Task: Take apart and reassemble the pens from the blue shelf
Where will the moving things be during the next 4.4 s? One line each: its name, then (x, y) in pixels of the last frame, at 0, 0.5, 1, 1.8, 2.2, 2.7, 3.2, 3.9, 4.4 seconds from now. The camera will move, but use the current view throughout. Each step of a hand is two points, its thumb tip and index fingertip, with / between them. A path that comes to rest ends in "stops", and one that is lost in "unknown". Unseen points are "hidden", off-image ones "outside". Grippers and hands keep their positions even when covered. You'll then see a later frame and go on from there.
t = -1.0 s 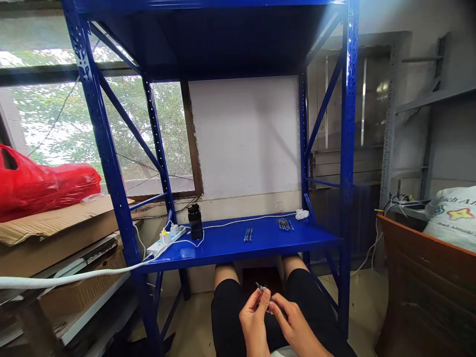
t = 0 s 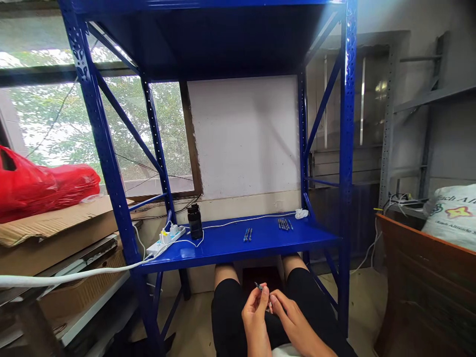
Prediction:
left hand: (266, 290)/(265, 285) (266, 289)/(265, 285) (264, 290)/(264, 285) (257, 288)/(257, 283) (254, 286)/(254, 280) (253, 286)/(254, 280) (264, 288)/(263, 282) (269, 288)/(268, 283) (270, 289)/(269, 282)
right hand: (270, 300)/(269, 311) (271, 301)/(269, 308) (271, 301)/(271, 307) (273, 296)/(268, 296) (283, 292)/(275, 287) (282, 293)/(274, 286) (279, 295)/(272, 286) (276, 297)/(274, 299) (276, 298)/(273, 298)

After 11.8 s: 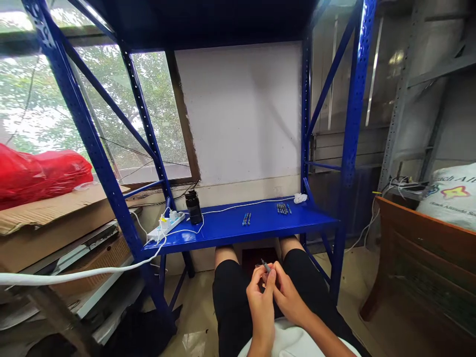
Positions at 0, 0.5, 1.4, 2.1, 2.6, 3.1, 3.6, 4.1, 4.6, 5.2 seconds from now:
pen with grey grip: (267, 269) (263, 269) (257, 271) stops
left hand: (273, 271)/(273, 265) (268, 269)/(267, 264) (256, 269)/(256, 264) (255, 269)/(255, 264) (261, 269)/(262, 268) stops
right hand: (264, 278)/(267, 279) (267, 276)/(266, 277) (264, 278)/(265, 279) (266, 276)/(265, 285) (267, 276)/(265, 281) (267, 276)/(265, 287) stops

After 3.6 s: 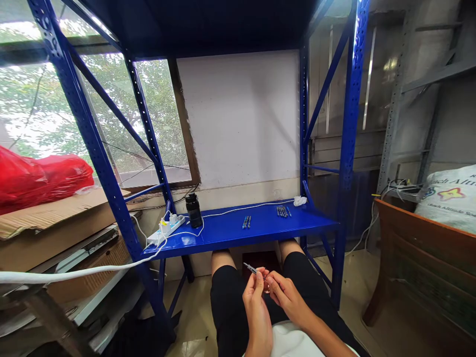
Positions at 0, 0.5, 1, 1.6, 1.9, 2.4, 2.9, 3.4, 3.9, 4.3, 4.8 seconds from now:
right hand: (268, 278)/(269, 293) (267, 279)/(266, 290) (267, 280)/(266, 289) (269, 277)/(267, 292) (265, 282)/(264, 285) (267, 278)/(265, 284) (267, 278)/(264, 284) (267, 279)/(263, 285) (267, 279)/(264, 288) (268, 277)/(269, 293) (269, 274)/(269, 291)

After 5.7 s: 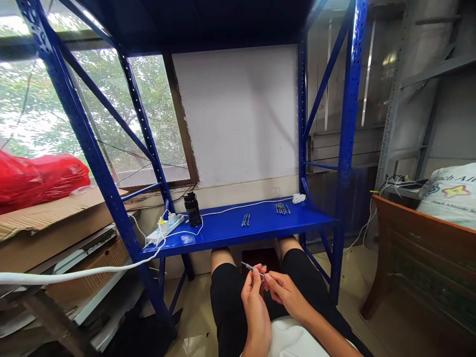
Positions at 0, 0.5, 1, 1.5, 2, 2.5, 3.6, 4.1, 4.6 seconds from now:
pen with grey grip: (259, 273) (259, 273) (263, 272) (272, 253) (261, 243) (263, 241) (250, 220) stops
left hand: (258, 271)/(260, 267) (258, 271)/(260, 267) (257, 270)/(261, 266) (271, 272)/(272, 266) (270, 272)/(284, 271) (270, 272)/(285, 273) (271, 276)/(283, 278) (274, 279)/(287, 284) (274, 277)/(287, 286)
right hand: (266, 275)/(267, 291) (268, 273)/(268, 291) (267, 270)/(268, 284) (279, 243)/(278, 245) (269, 233)/(275, 224) (271, 234)/(278, 231) (257, 220)/(259, 215) (270, 216)/(272, 214) (270, 215)/(273, 212)

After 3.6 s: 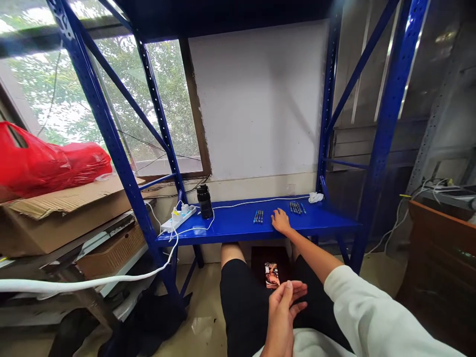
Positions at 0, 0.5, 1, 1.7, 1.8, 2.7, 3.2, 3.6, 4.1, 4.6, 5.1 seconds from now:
pen with grey grip: (292, 208) (292, 208) (285, 208) (276, 200) (277, 228) (281, 281) (279, 282) (281, 281) (281, 284) stops
left hand: (288, 282)/(300, 284) (292, 285)/(305, 292) (292, 284)/(305, 294) (289, 282)/(298, 285) (279, 279)/(284, 276) (274, 276)/(281, 272) (276, 277)/(281, 274) (276, 276)/(278, 269) (277, 279)/(276, 274) stops
right hand: (270, 218)/(272, 212) (284, 215)/(286, 212) (284, 213)/(287, 210) (283, 210)/(284, 214) (282, 236)/(283, 238) (289, 288)/(289, 307) (286, 292)/(288, 306) (287, 292)/(288, 305) (288, 292)/(290, 309) (291, 288)/(285, 301) (287, 291)/(287, 301)

